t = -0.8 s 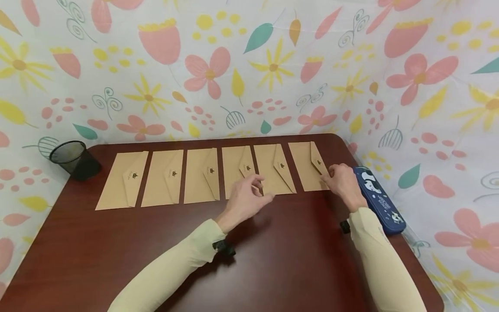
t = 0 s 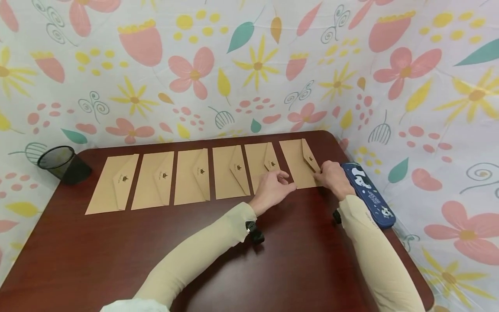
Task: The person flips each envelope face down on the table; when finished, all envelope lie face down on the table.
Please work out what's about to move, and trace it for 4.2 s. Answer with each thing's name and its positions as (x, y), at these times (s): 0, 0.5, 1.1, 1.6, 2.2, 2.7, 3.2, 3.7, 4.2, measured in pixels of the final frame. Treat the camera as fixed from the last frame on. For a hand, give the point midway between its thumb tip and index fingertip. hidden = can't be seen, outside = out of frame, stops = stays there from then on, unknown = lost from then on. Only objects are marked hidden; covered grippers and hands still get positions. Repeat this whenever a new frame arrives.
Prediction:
brown paper envelope: (301, 162) (305, 162) (305, 158) (301, 159) (299, 158) (303, 156) (300, 154) (297, 151) (294, 151)
left hand: (301, 181) (303, 178) (307, 171) (304, 170) (301, 170) (304, 174) (314, 165) (311, 160) (311, 164)
right hand: (328, 179) (337, 176) (342, 171) (332, 170) (325, 168) (326, 164) (323, 163) (312, 166) (305, 172)

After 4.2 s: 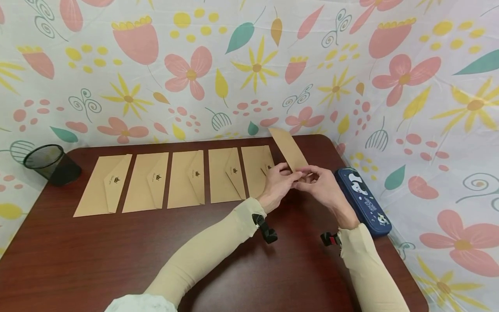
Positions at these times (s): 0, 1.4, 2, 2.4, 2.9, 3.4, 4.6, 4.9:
brown paper envelope: (292, 155) (298, 163) stops
left hand: (308, 169) (299, 182) (300, 184) (300, 182) (302, 173) (287, 169) (261, 172) (260, 171)
right hand: (302, 177) (320, 172) (323, 179) (323, 179) (315, 171) (290, 184) (294, 185) (298, 182)

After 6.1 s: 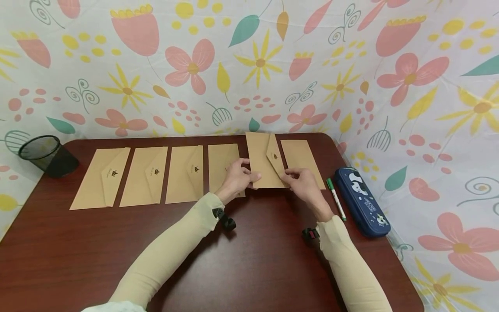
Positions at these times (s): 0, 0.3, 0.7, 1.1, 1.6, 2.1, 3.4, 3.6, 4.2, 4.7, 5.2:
left hand: (265, 168) (266, 171) (270, 172) (281, 166) (281, 160) (273, 163) (264, 175) (264, 183) (262, 173) (262, 170) (262, 166)
right hand: (290, 173) (290, 171) (291, 171) (288, 167) (278, 169) (277, 169) (288, 170) (288, 172) (286, 175) (286, 176) (270, 170)

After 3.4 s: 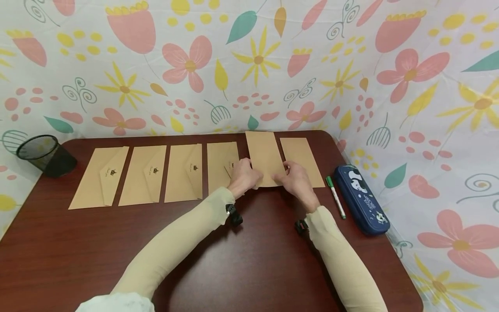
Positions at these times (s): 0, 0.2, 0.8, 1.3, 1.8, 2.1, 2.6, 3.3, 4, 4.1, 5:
left hand: (263, 174) (263, 181) (261, 171) (261, 168) (261, 164) (249, 162) (240, 164) (227, 166) (222, 168) (222, 169) (226, 171)
right hand: (287, 168) (287, 170) (285, 173) (285, 174) (269, 169) (255, 176) (249, 185) (252, 186) (260, 180) (261, 182) (257, 175)

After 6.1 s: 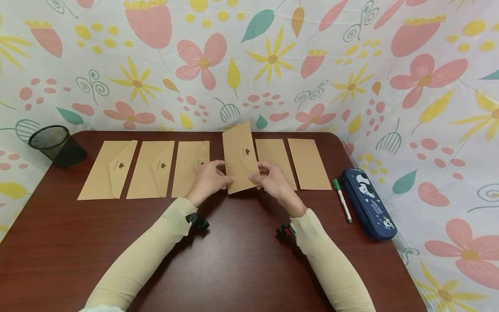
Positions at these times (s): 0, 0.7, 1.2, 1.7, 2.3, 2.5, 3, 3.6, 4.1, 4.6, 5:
left hand: (238, 170) (247, 159) (238, 163) (232, 165) (232, 173) (234, 178) (234, 181) (235, 173) (216, 163) (202, 165) (196, 166)
right hand: (257, 173) (244, 173) (250, 170) (256, 171) (258, 172) (257, 173) (257, 182) (254, 176) (227, 178) (211, 190) (212, 187)

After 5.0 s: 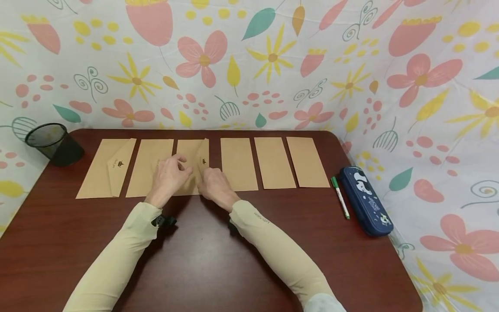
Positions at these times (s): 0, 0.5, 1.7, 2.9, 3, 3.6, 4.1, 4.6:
brown paper envelope: (191, 166) (191, 166) (193, 161) (197, 154) (197, 153) (197, 149) (192, 149) (194, 153)
left hand: (196, 164) (187, 162) (189, 165) (207, 164) (208, 161) (200, 159) (191, 159) (187, 162)
right hand: (212, 185) (219, 186) (221, 171) (210, 170) (210, 168) (200, 168) (212, 166) (216, 166)

